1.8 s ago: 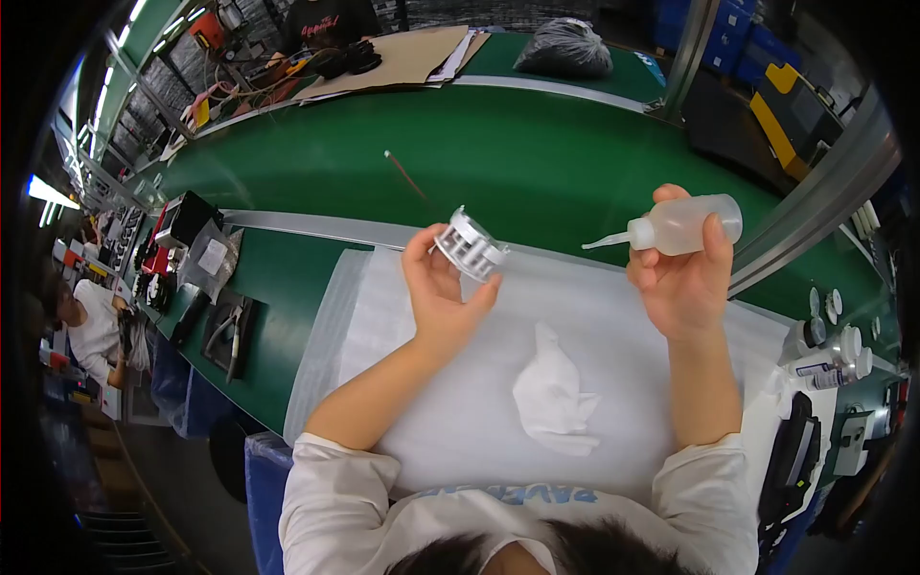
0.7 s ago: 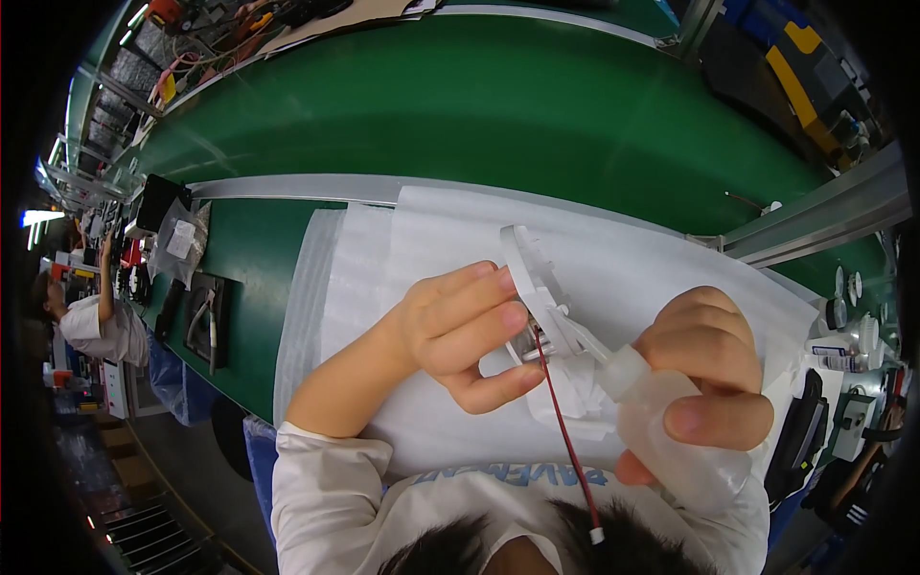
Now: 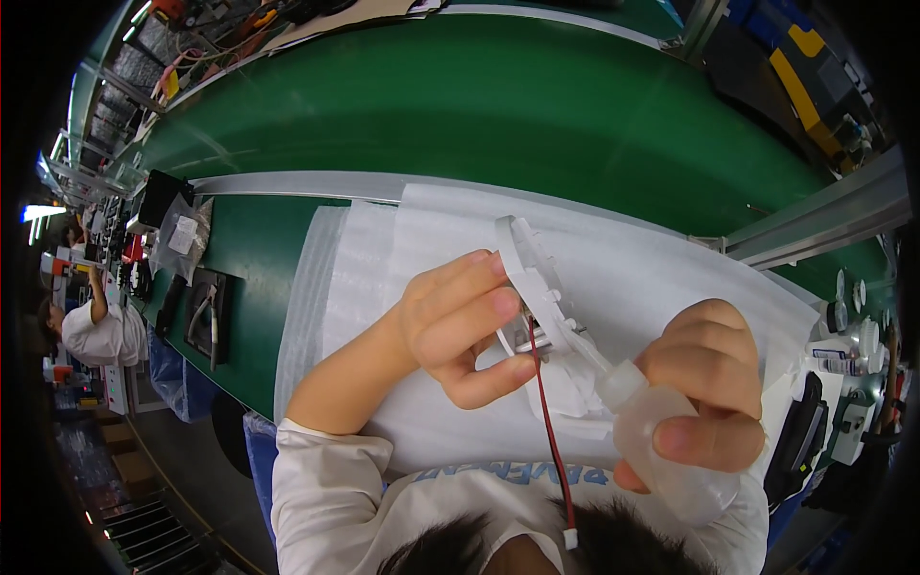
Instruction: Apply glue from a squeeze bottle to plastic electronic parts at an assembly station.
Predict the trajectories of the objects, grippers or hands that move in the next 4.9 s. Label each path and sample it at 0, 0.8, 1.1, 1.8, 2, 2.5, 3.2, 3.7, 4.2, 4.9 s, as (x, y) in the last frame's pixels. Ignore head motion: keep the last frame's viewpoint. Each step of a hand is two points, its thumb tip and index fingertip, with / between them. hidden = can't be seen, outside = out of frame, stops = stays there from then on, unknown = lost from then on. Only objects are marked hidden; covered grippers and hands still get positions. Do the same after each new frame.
translucent glue squeeze bottle: (668, 447) (638, 448) (637, 444) (636, 425) (636, 425) (631, 415) (594, 197) stops
white round plastic part with red wire: (529, 292) (516, 278) (509, 256) (495, 254) (489, 253) (472, 234) (421, 100) stops
left hand: (517, 340)/(522, 342) (540, 317)/(502, 261) (540, 317)/(470, 207) (528, 329)/(462, 210) (518, 334)/(458, 210) (480, 294)/(456, 203) (487, 155)/(443, 139) (479, 234)/(467, 226) stops
right hand: (605, 484)/(671, 432) (594, 449)/(632, 451) (592, 445)/(632, 451) (592, 419)/(628, 423) (591, 421)/(632, 425) (585, 423)/(623, 413) (603, 181)/(569, 190) (607, 178)/(572, 189) (612, 176)/(578, 186) (614, 176)/(577, 184)

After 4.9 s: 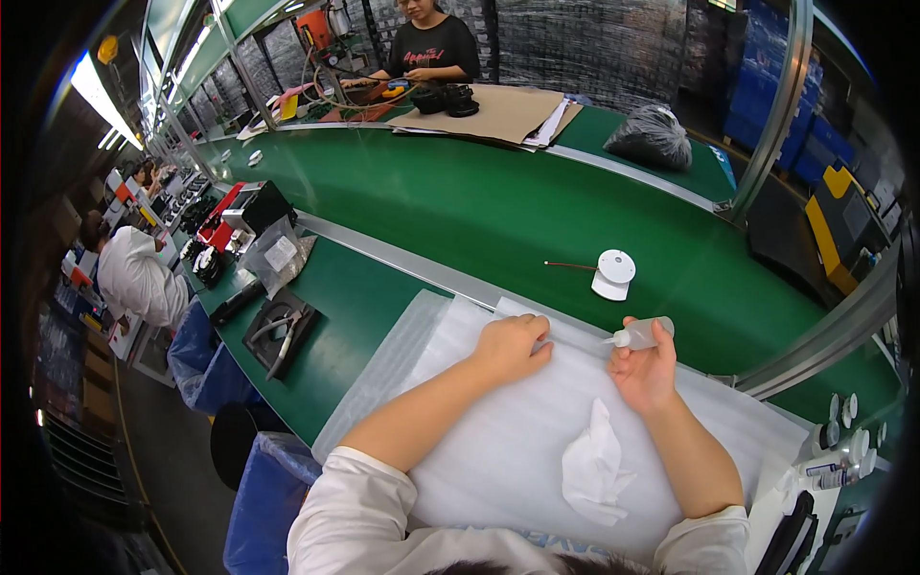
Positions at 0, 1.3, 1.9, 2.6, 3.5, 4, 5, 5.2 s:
translucent glue squeeze bottle: (644, 333) (643, 337) (643, 335) (643, 335) (638, 333) (633, 328) stops
right hand: (659, 322)/(629, 325) (658, 325)/(629, 328) (659, 321)/(630, 325) (659, 322)/(628, 326) (653, 317)/(624, 321) (646, 312)/(619, 317) (638, 309)/(611, 313) (634, 309)/(607, 314)

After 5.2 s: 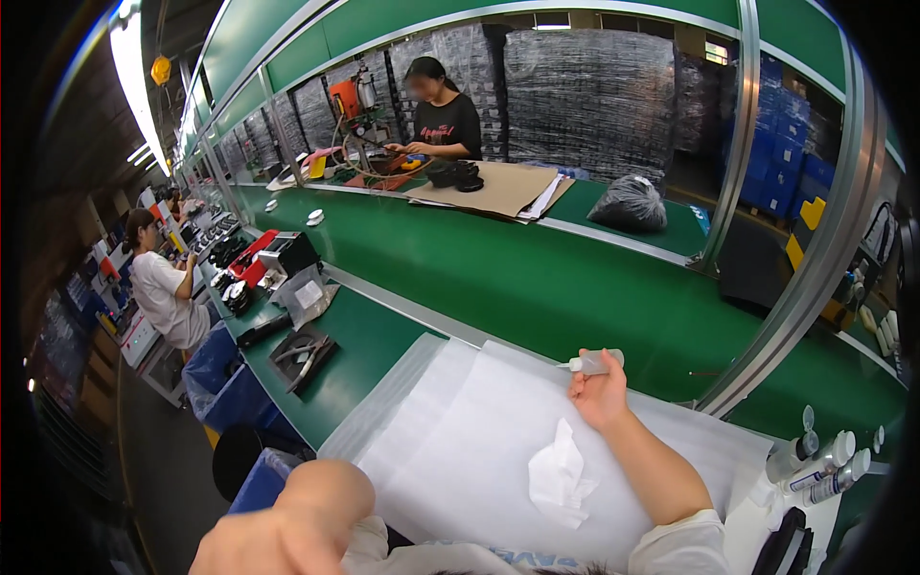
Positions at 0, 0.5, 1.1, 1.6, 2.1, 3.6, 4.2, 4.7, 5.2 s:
left hand: outside (488, 346)/(493, 349) (510, 377)/(511, 371) (500, 366)/(492, 355) (495, 367)/(493, 355) (512, 377)/(510, 367) (503, 374)/(503, 367) stops
right hand: (602, 347)/(580, 353) (617, 351)/(593, 357) (627, 353)/(603, 357) stops

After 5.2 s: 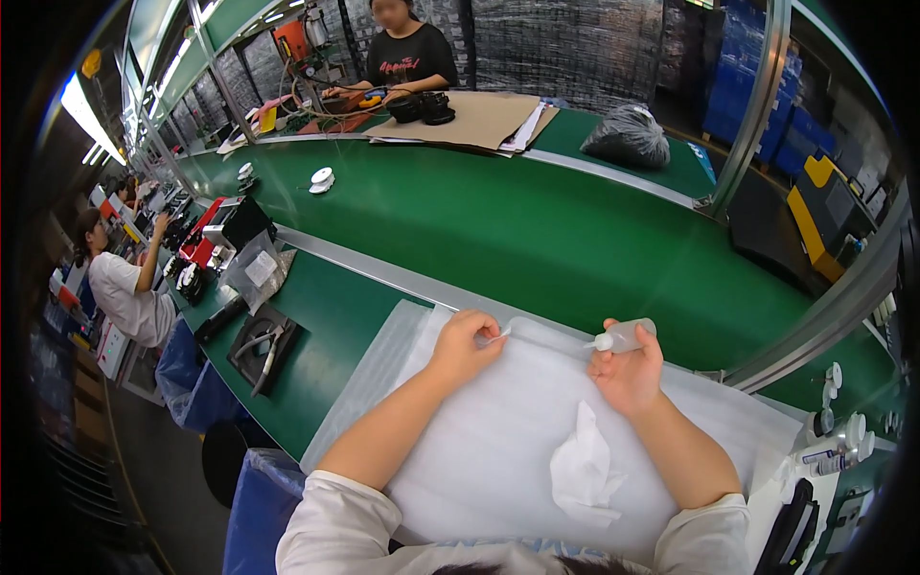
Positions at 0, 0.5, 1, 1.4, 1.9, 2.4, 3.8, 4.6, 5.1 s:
left hand: (500, 340)/(493, 334) (498, 336)/(489, 333) (491, 327)/(489, 312) (496, 327)/(492, 315) (497, 338)/(492, 324) (501, 339)/(486, 336) (500, 335)/(502, 325) (500, 327)/(507, 311) (490, 332)/(504, 318)

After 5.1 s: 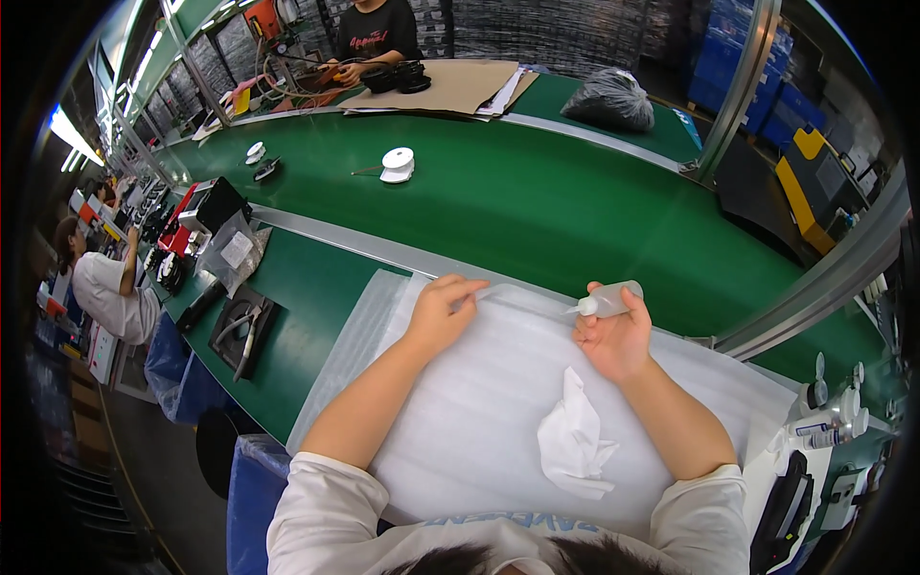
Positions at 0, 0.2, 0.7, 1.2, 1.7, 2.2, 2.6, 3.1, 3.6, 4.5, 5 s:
translucent glue squeeze bottle: (611, 300) (611, 301) (614, 291) (613, 300) (612, 300) (611, 300) (622, 298) (673, 439) (663, 441) (650, 452) (640, 451)
white round plastic part with red wire: (397, 165) (397, 165) (397, 165) (397, 165) (397, 165) (478, 186) (548, 180) (554, 317) (558, 353) (563, 350) (564, 328)
left hand: (472, 300)/(486, 284) (472, 303)/(487, 288) (464, 296)/(481, 284) (482, 279)/(480, 244) (459, 210)/(441, 184) (479, 197)/(434, 182) (506, 196)/(492, 186) (528, 364)/(532, 353) (553, 398)/(563, 406) (551, 395)/(559, 403) (551, 368)/(549, 335)
right hand: (630, 287)/(595, 291) (629, 287)/(595, 291) (631, 280)/(597, 282) (628, 289)/(594, 291) (627, 289)/(593, 290) (625, 290)/(593, 291) (631, 288)/(601, 287) (632, 472)/(687, 413) (611, 471)/(662, 418) (618, 454)/(650, 430) (616, 435)/(643, 435)

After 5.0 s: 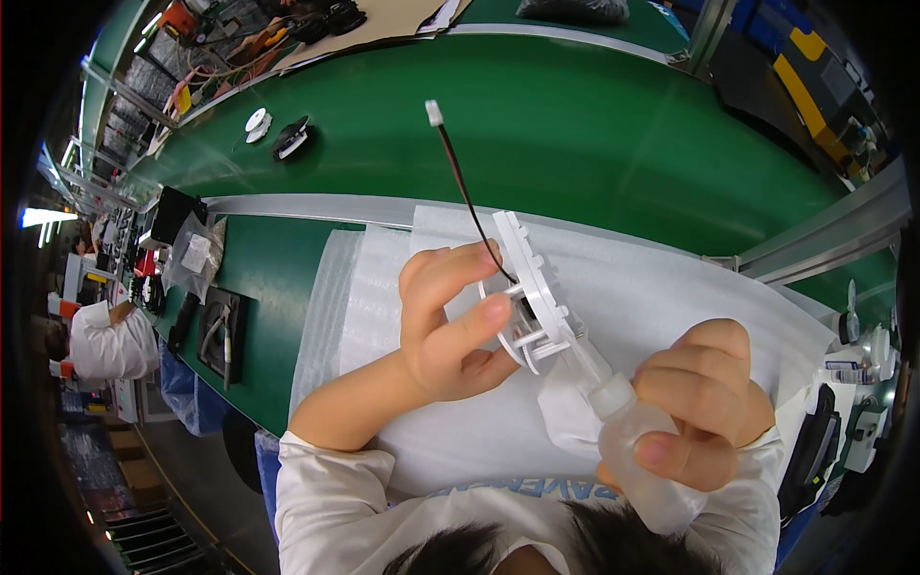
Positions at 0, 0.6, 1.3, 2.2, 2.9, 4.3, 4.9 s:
translucent glue squeeze bottle: (647, 457) (636, 450) (639, 443) (670, 384) (581, 259) (580, 247) (576, 250)
white round plastic part with red wire: (528, 295) (525, 294) (504, 273) (476, 224) (520, 165) stops
white round plastic part with red wire: (259, 125) (259, 125) (259, 125) (259, 125) (259, 125) (259, 125) (329, 132)
left hand: (538, 323)/(514, 300) (543, 350)/(495, 244) (512, 337)/(485, 232) (485, 266)/(464, 198) (473, 115)/(445, 124) (407, 152)/(386, 129) (387, 128)/(342, 135)
right hand: (619, 425)/(650, 446) (610, 418)/(634, 436) (619, 410)/(641, 428) (623, 431)/(630, 360) (591, 243)/(554, 259) (594, 228)/(559, 245) (589, 239)/(550, 249)

